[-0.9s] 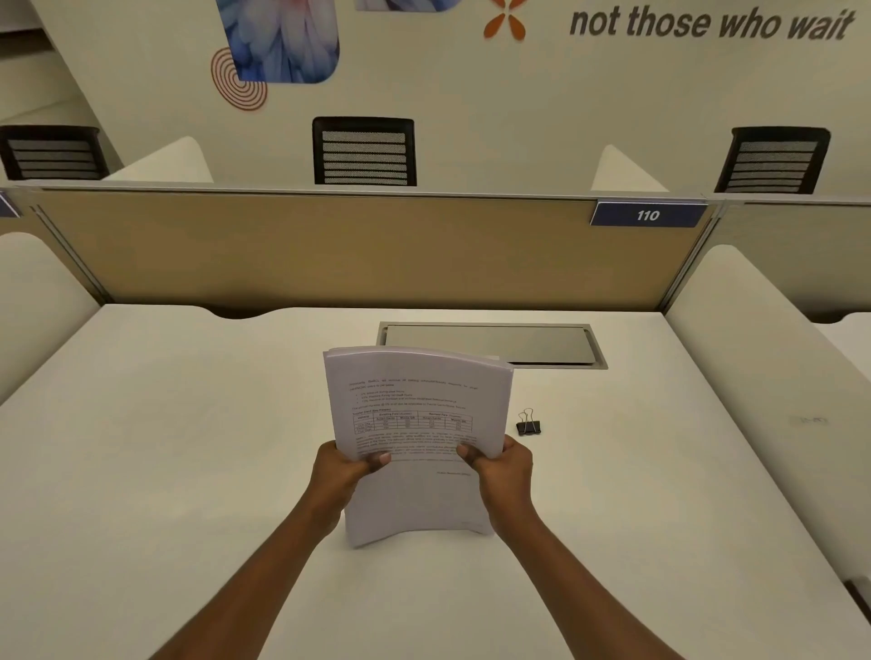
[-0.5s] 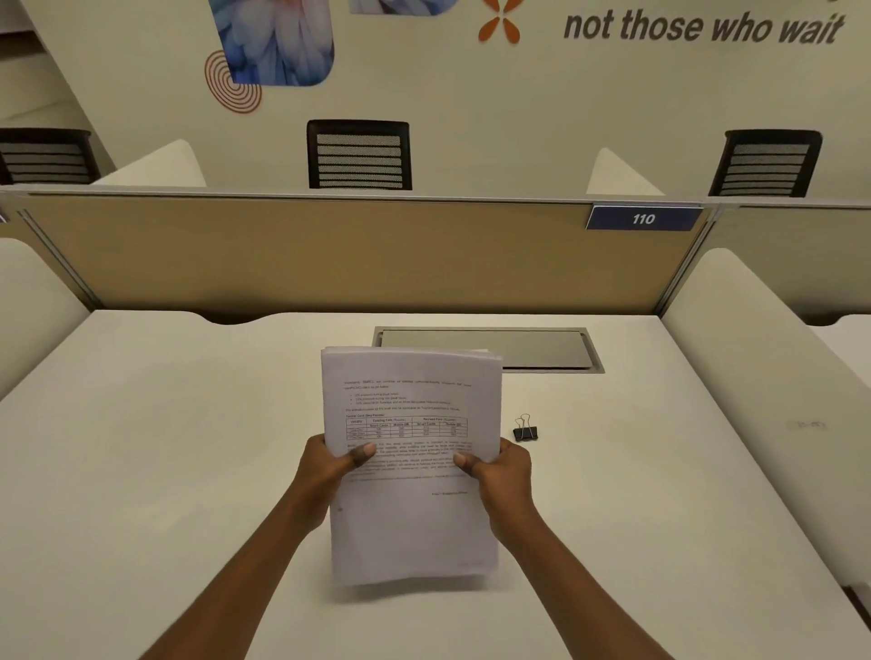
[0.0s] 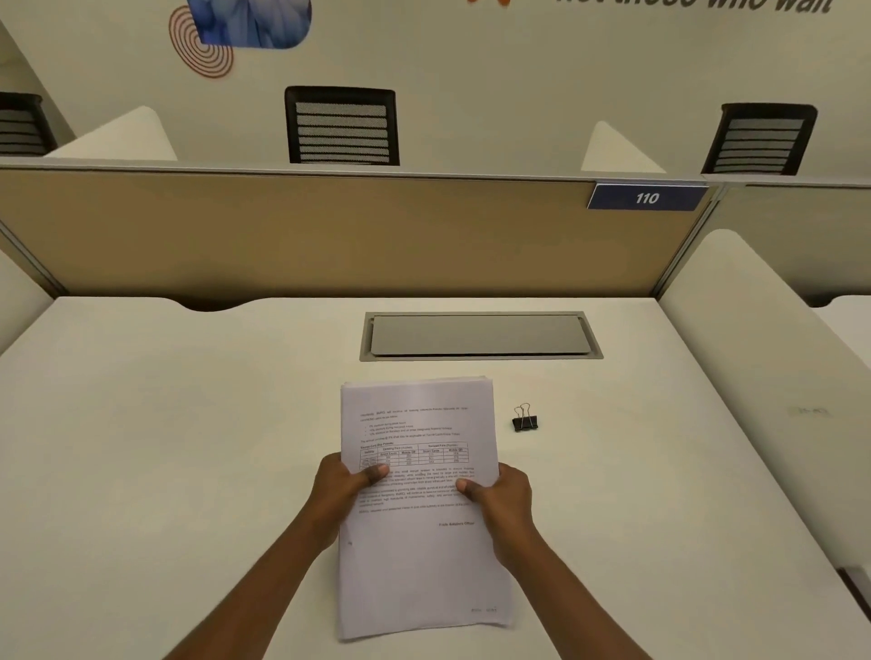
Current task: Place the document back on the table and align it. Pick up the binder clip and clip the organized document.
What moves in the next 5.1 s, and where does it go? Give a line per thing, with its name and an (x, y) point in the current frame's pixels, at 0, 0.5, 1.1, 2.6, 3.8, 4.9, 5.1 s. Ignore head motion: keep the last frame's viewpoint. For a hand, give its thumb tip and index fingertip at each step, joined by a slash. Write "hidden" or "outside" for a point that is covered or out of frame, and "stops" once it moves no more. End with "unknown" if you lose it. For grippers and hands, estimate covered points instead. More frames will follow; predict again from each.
stack of printed white papers: (422, 501) (425, 500) (427, 500) (420, 506) (411, 513) stops
black binder clip: (525, 422) (518, 420) (516, 415) (368, 368) (374, 387) (375, 405) (374, 409)
left hand: (392, 472)/(388, 457) (398, 468)/(395, 456) (400, 465)/(398, 452) (392, 471)/(392, 455) (385, 432)/(392, 424) (387, 433)/(399, 425) (385, 430)/(396, 431)
right hand: (457, 483)/(466, 464) (518, 422)/(520, 413) (523, 412)/(521, 415) (364, 363)/(378, 343) (384, 395)/(372, 358) (382, 402)/(377, 383) (378, 408)/(376, 392)

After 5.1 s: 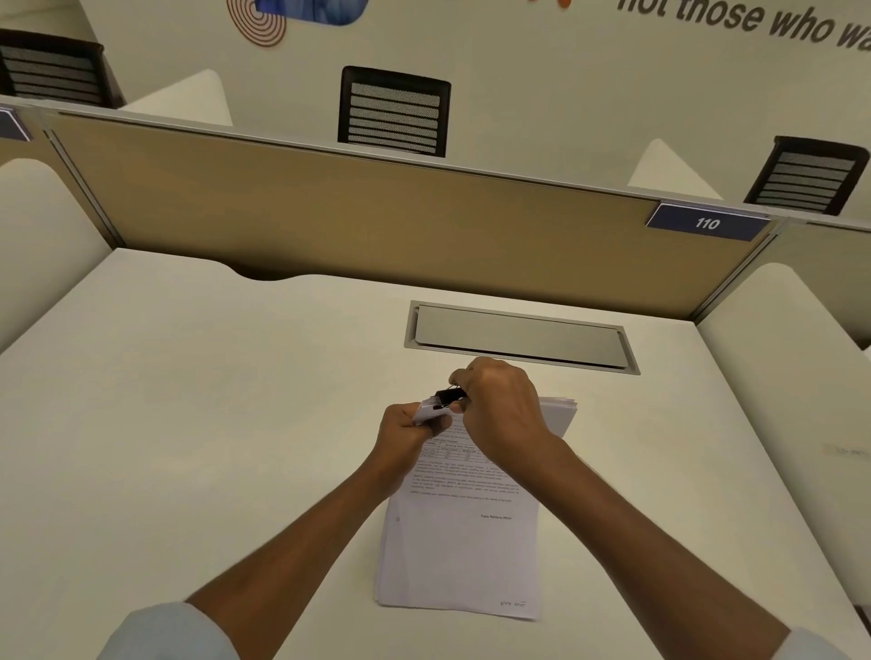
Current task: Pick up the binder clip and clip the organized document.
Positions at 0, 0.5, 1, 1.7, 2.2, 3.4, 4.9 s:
stack of printed white papers: (464, 498) (465, 497) (464, 498) (465, 496) (473, 493) (690, 435) (698, 450)
black binder clip: (450, 396) (448, 399) (447, 399) (428, 389) (426, 376) (635, 345) (655, 366)
left hand: (445, 417)/(456, 419) (447, 414)/(452, 424) (446, 419)/(460, 414) (437, 418)/(440, 417) (446, 470)/(444, 442) (649, 407)/(634, 394) (675, 440)/(656, 406)
right hand: (451, 395)/(448, 380) (456, 399)/(448, 385) (457, 405)/(447, 377) (517, 449)/(513, 442) (531, 448)/(528, 451) (719, 391)/(728, 395) (692, 416)/(702, 400)

